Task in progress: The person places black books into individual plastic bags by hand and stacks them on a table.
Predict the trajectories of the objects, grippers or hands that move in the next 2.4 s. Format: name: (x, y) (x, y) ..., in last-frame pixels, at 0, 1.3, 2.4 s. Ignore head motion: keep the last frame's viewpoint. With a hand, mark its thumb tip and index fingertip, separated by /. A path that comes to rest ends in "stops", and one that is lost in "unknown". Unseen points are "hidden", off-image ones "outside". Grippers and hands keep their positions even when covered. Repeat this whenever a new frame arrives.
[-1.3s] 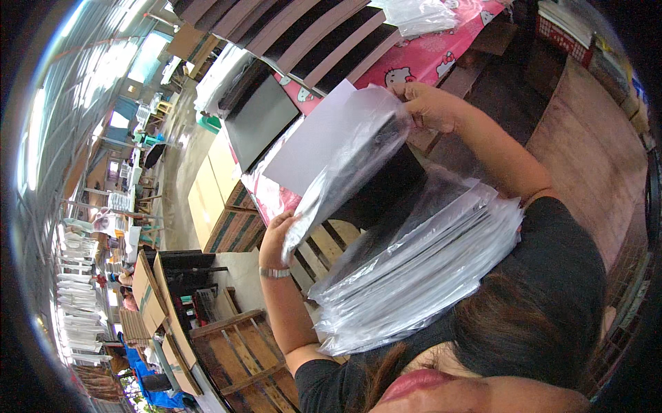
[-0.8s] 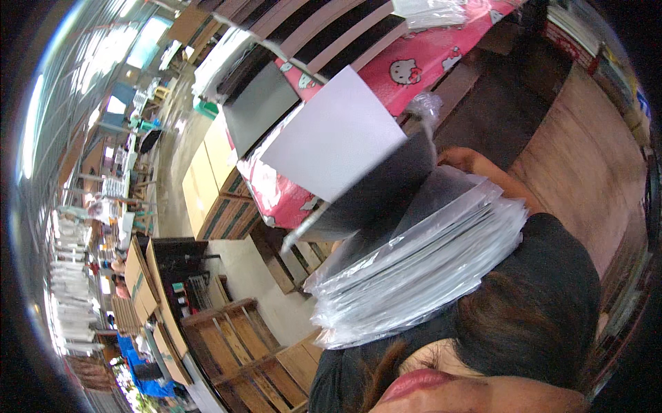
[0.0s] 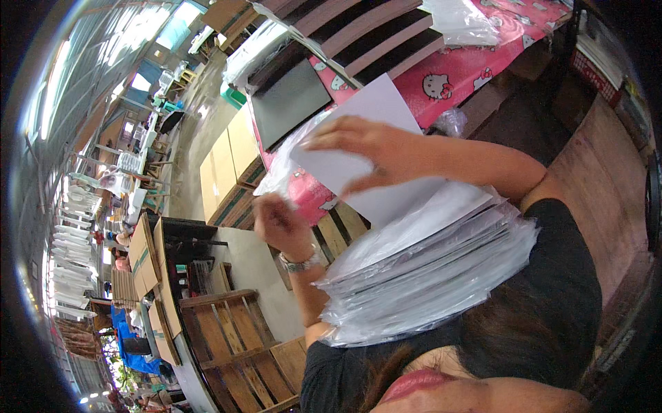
empty clear plastic bag: (283, 165) (337, 181) (339, 235)
left hand: (277, 197)/(277, 200) (339, 191)/(334, 187) (264, 247)/(275, 238)
right hand: (341, 177)/(328, 157) (326, 143)/(318, 139) (422, 177)/(405, 188)

